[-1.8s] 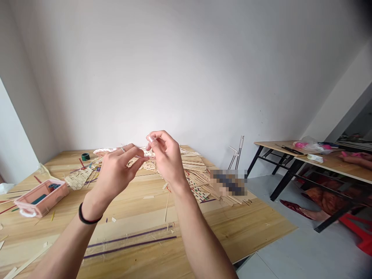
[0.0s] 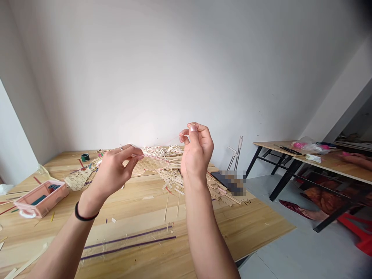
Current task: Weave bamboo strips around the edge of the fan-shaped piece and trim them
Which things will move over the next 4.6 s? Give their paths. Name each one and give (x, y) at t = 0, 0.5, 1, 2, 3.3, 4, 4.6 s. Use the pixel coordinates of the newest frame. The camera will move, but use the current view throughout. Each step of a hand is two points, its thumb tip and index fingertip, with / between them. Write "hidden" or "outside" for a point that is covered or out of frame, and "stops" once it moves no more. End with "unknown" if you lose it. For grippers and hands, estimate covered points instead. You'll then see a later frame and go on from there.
woven bamboo fan with pink edging: (136, 162) (137, 166) (135, 160) (134, 156) (132, 145) (135, 147) (135, 152)
sewing needle with thread: (190, 127) (173, 130) (140, 144) (136, 147) (134, 145) (134, 147) (141, 148)
left hand: (140, 155)/(142, 159) (137, 150)/(136, 152) (133, 147)/(131, 149) (132, 148)/(131, 149) (130, 146)/(131, 147) (130, 148)/(131, 148) (140, 154)/(142, 157)
right hand: (191, 124)/(190, 128) (173, 125)/(173, 133) (142, 146)/(141, 149) (138, 150)/(138, 153) (135, 150)/(138, 150) (144, 142)/(144, 143) (144, 149)/(142, 154)

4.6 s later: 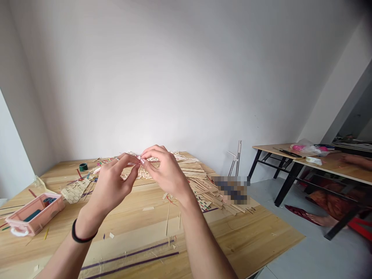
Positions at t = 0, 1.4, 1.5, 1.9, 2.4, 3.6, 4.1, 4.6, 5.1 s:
woven bamboo fan with pink edging: (133, 163) (137, 164) (137, 165) (137, 168) (138, 168) (138, 170) (140, 179) (137, 177) (134, 171)
sewing needle with thread: (139, 158) (143, 157) (142, 157) (152, 149) (158, 145) (180, 137) (181, 137) (152, 149) (137, 158)
left hand: (138, 165)/(141, 167) (145, 168)/(141, 170) (144, 168)/(141, 170) (145, 169)/(142, 173) (144, 168)/(143, 170) (142, 168)/(142, 169) (139, 166)/(142, 166) (135, 163)/(136, 163) (131, 159)/(131, 159)
right hand: (142, 159)/(141, 164) (142, 155)/(142, 159) (142, 155)/(142, 159) (150, 147)/(150, 151) (157, 142)/(157, 147) (180, 133)/(178, 139) (181, 131)/(178, 139) (151, 150)/(153, 153) (139, 160)/(140, 165)

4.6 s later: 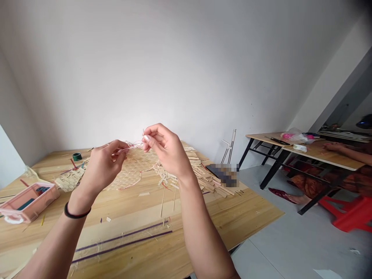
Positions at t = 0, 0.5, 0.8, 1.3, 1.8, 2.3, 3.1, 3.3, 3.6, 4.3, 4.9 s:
woven bamboo fan with pink edging: (130, 164) (127, 159) (127, 158) (126, 157) (125, 156) (124, 153) (123, 153) (124, 153) (123, 146) (124, 147) (124, 149)
sewing needle with thread: (144, 135) (128, 145) (128, 145) (128, 144) (126, 144) (123, 144) (121, 142) (123, 142) (126, 142) stops
left hand: (128, 150)/(129, 151) (123, 146)/(123, 146) (123, 145)/(123, 145) (123, 145)/(122, 146) (120, 146)/(120, 146) (119, 144)/(118, 145) (117, 143)/(117, 143) (119, 144)/(119, 144) (126, 148)/(123, 144) (131, 150)/(121, 145) (131, 151)/(125, 145)
right hand: (143, 136)/(145, 138) (131, 147)/(132, 152) (132, 147)/(133, 152) (132, 147)/(133, 152) (129, 149)/(131, 152) (125, 147)/(126, 152) (127, 145)/(124, 143) (127, 145)/(124, 143) (129, 143)/(127, 143) (131, 143)/(131, 149) (130, 145)/(132, 155)

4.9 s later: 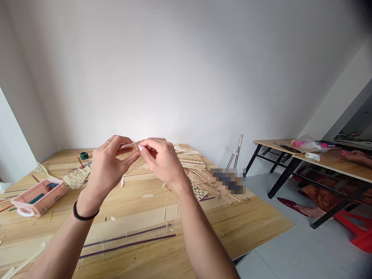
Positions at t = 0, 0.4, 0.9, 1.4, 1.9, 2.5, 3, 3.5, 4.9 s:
woven bamboo fan with pink edging: (133, 150) (133, 154) (133, 158) (133, 161) (135, 160) (135, 157) (138, 164) (139, 165) (136, 166)
sewing needle with thread: (135, 145) (134, 143) (132, 142) (139, 146) (141, 147) (142, 148) (146, 143) (156, 135) (147, 137)
left hand: (139, 152)/(133, 146) (136, 150)/(131, 149) (135, 149)/(129, 150) (140, 153)/(138, 157) (141, 155)/(141, 157) (141, 156)/(143, 160) (145, 155)/(142, 157) (141, 154)/(143, 157) (136, 148)/(135, 150)
right hand: (139, 147)/(140, 156) (138, 148)/(136, 155) (139, 146)/(135, 153) (141, 146)/(140, 152) (142, 146)/(144, 156) (141, 146)/(148, 157) (145, 140)/(151, 152) (157, 131)/(156, 143) (148, 139)/(145, 145)

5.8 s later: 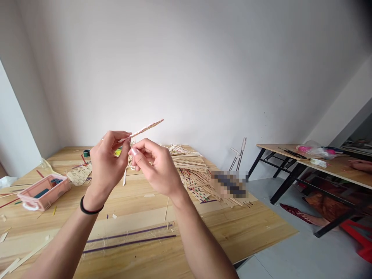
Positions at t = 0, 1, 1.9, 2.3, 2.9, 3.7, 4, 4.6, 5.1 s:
woven bamboo fan with pink edging: (133, 136) (141, 142) (141, 143) (138, 145) (137, 149) (140, 147) (140, 153) (139, 156) (139, 157)
sewing needle with thread: (133, 145) (137, 146) (136, 143) (136, 142) (133, 135) (141, 139) (145, 143) stops
left hand: (131, 141)/(129, 140) (134, 143)/(131, 142) (134, 143)/(132, 144) (135, 144)/(134, 144) (135, 143)/(134, 144) (146, 153)/(142, 145) (147, 153)/(145, 149) (147, 154)/(145, 158) (146, 154)/(144, 158)
right hand: (131, 150)/(132, 157) (136, 146)/(136, 154) (136, 144)/(136, 154) (136, 144)/(135, 147) (141, 144)/(139, 143) (157, 136)/(151, 136) (148, 143)/(145, 145) (148, 142)/(148, 148) (147, 143)/(148, 148)

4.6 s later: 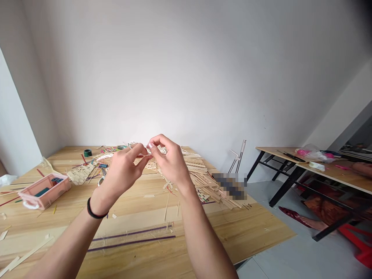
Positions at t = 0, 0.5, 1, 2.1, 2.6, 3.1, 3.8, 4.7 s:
woven bamboo fan with pink edging: (140, 157) (140, 157) (141, 159) (143, 165) (145, 169) (147, 173) (138, 158) (140, 158)
sewing needle with thread: (149, 146) (149, 146) (148, 147) (164, 136) (171, 133) (173, 133) (142, 144) (143, 145)
left hand: (148, 155)/(146, 159) (147, 154)/(146, 158) (147, 156)/(145, 161) (154, 159)/(147, 164) (150, 158)/(149, 163) (152, 156)/(149, 160) (136, 142)/(133, 146) (139, 145)/(137, 148)
right hand: (150, 143)/(149, 149) (149, 143)/(149, 148) (148, 145)/(148, 150) (165, 132)/(165, 137) (172, 130)/(171, 135) (173, 128)/(173, 133) (144, 145)/(145, 145) (146, 151)/(146, 153)

